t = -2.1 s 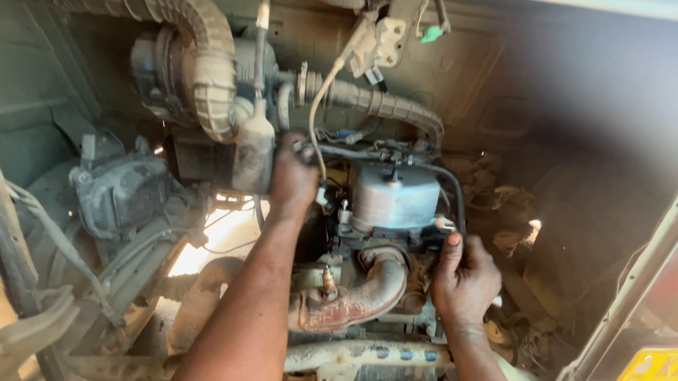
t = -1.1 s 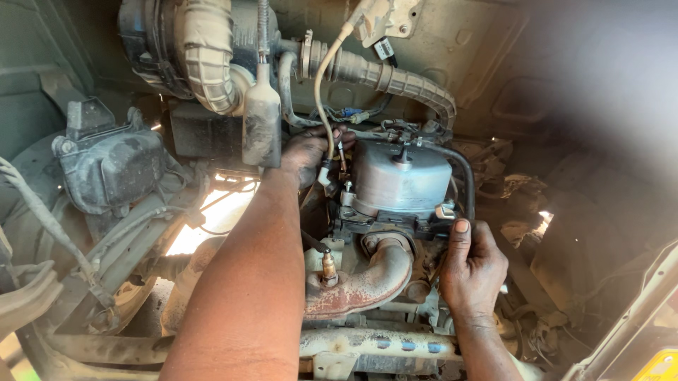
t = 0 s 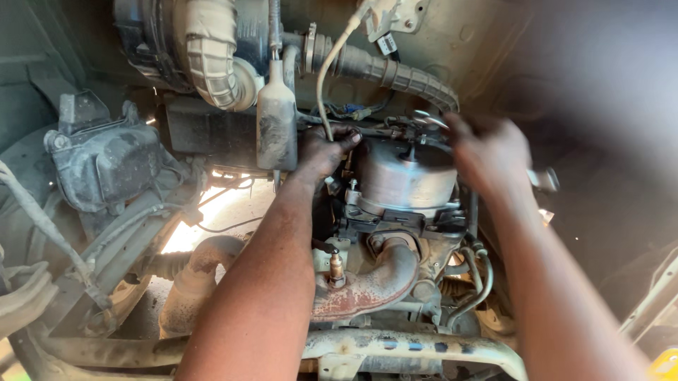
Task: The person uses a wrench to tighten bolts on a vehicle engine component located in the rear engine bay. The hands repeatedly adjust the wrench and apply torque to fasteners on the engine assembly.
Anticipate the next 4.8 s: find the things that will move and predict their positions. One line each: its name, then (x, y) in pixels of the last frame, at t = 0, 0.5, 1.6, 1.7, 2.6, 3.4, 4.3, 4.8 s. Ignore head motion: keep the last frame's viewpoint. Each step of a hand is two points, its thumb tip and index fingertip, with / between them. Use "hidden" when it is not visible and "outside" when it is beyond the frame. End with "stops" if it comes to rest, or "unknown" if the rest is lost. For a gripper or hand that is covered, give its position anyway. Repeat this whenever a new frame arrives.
silver offset ring wrench: (482, 148) (390, 124) (400, 120) (402, 123) (473, 148) (484, 238) (492, 235) (496, 234)
slim metal socket extension: (351, 151) (348, 144) (347, 141) (348, 143) (343, 132) (367, 170) stops
left hand: (359, 141)/(352, 134) (355, 144)/(347, 121) (355, 137)/(351, 123) (355, 138)/(351, 125) (345, 124)/(332, 120) (389, 157)/(383, 142) (388, 148)/(378, 143) (383, 143)/(379, 139)
right hand: (448, 117)/(452, 128) (361, 117)/(374, 129) (404, 117)/(412, 119) (407, 120)/(412, 124) (460, 154)/(467, 178) (472, 236)/(465, 269) stops

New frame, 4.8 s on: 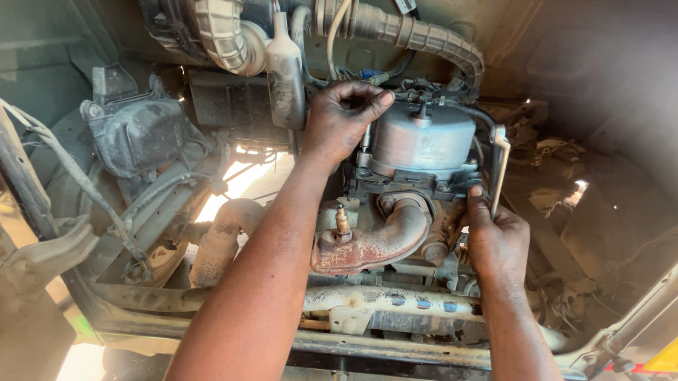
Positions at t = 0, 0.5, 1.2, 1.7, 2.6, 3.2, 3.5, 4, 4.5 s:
silver offset ring wrench: (497, 190) (496, 191) (503, 184) (502, 187) (502, 186) (483, 133) (421, 68) (424, 64) (424, 73)
left hand: (384, 103)/(379, 99) (385, 105)/(377, 99) (375, 95)/(377, 86) (373, 92)/(375, 83) (379, 97)/(376, 90) (370, 109)/(375, 102) (379, 106)/(377, 98) (378, 103)/(374, 95) (388, 113)/(373, 102)
right hand: (473, 190)/(466, 226) (471, 191)/(463, 223) (474, 189)/(464, 222) (474, 190)/(464, 222) (471, 193)/(462, 225) (510, 127)/(480, 168) (433, 93)/(440, 82) (437, 49)/(447, 93) (434, 60)/(460, 101)

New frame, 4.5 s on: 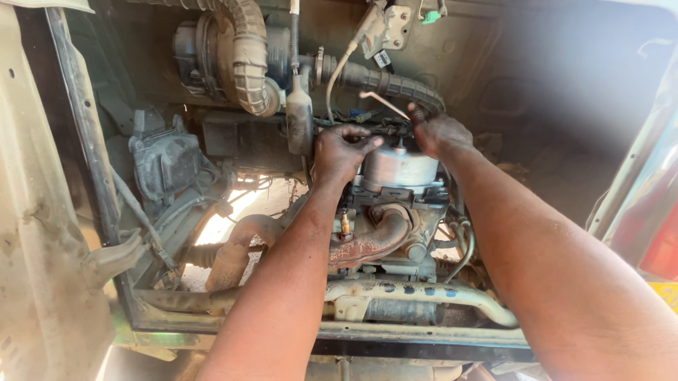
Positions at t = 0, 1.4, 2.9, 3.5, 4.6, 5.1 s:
silver offset ring wrench: (404, 113) (405, 114) (403, 119) (405, 126) (401, 148) (420, 126)
left hand: (378, 143)/(367, 135) (374, 138)/(367, 137) (369, 144)/(367, 133) (369, 147)/(365, 124) (362, 150)/(360, 134) (363, 149)/(361, 131)
right hand: (410, 105)/(432, 132) (409, 109)/(433, 135) (406, 113)/(427, 139) (397, 117)/(430, 139) (384, 154)/(379, 140) (462, 106)/(458, 97)

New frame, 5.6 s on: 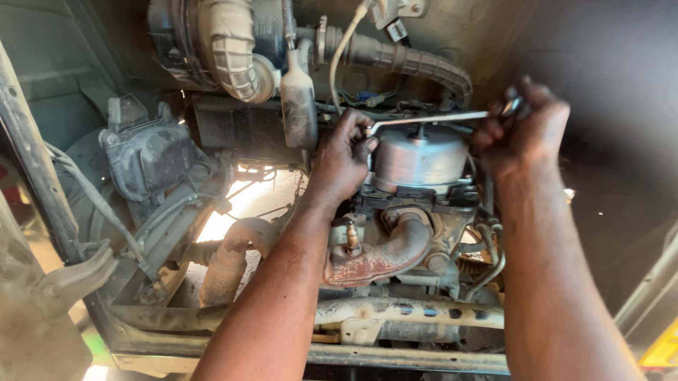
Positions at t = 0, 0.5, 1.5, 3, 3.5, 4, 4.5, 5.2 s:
silver offset ring wrench: (436, 117) (421, 131) (453, 116) (437, 136) (430, 140) (440, 128) (564, 101) (526, 123)
slim metal socket extension: (369, 153) (367, 151) (372, 145) (373, 149) (374, 149) (376, 150) (492, 142) (484, 149)
left hand: (374, 142)/(371, 127) (372, 135)/(369, 128) (379, 132)/(373, 123) (379, 127)/(375, 123) (382, 128)/(374, 125) (377, 128)/(375, 120) (515, 130)/(496, 110) (500, 144)/(493, 120)
right hand: (526, 74)/(513, 94) (468, 115)/(464, 146) (517, 98)/(511, 80) (608, 93)/(530, 159) (580, 114)/(496, 158) (523, 105)/(487, 139) (622, 110)/(621, 122) (552, 138)/(559, 144)

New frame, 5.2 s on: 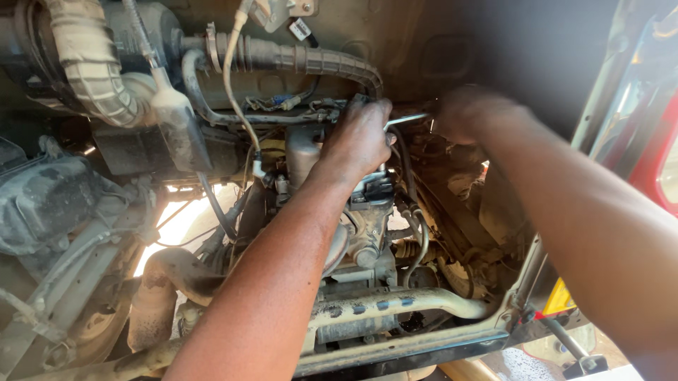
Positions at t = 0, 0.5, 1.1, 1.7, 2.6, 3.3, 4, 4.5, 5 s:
silver offset ring wrench: (426, 115) (421, 122) (427, 82) (399, 191) (389, 109) (316, 108) (322, 114) (333, 111) (344, 99)
slim metal socket extension: (383, 146) (378, 130) (371, 111) (282, 129) hidden (277, 141) (279, 139) (280, 138) (273, 112)
left hand: (396, 140)/(388, 118) (386, 142)/(386, 122) (384, 108)/(376, 80) (273, 140)/(283, 119) (268, 126)/(273, 127) (272, 129)/(276, 114) (261, 127)/(276, 108) (268, 153)/(266, 110) (283, 128)/(277, 93)
right hand: (449, 127)/(457, 131) (422, 123)/(434, 123) (424, 60)/(442, 110) (403, 180)/(400, 202) (388, 95)/(401, 116) (287, 106)/(295, 97) (331, 116)/(325, 114) (304, 115)/(323, 112) (326, 94)/(341, 99)

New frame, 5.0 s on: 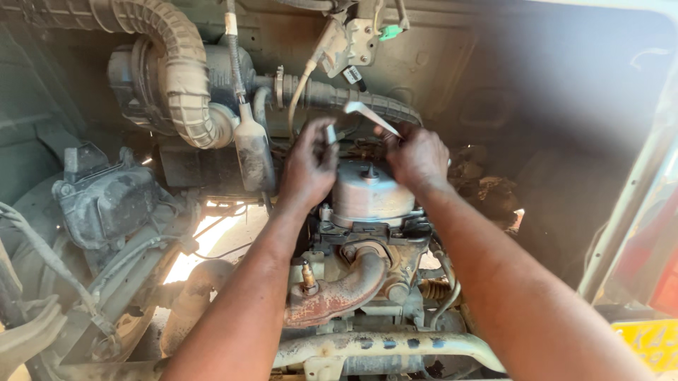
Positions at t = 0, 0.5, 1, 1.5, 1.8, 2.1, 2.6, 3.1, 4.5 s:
silver offset ring wrench: (396, 132) (441, 181) (438, 180) (429, 175) (425, 172) (428, 173) (425, 176) (426, 172) (433, 139)
left hand: (338, 154)/(337, 123) (415, 147)/(419, 142) (418, 162)/(413, 152) (414, 155)/(408, 147) (410, 151)/(406, 144) (418, 151)/(403, 141) unknown
right hand: (381, 127)/(392, 132) (422, 182)/(417, 175) (413, 178)/(411, 171) (409, 176)/(406, 171) (407, 180)/(404, 177) (407, 182)/(404, 172) (411, 182)/(408, 174) (409, 179)/(405, 172) (431, 143)/(433, 138)

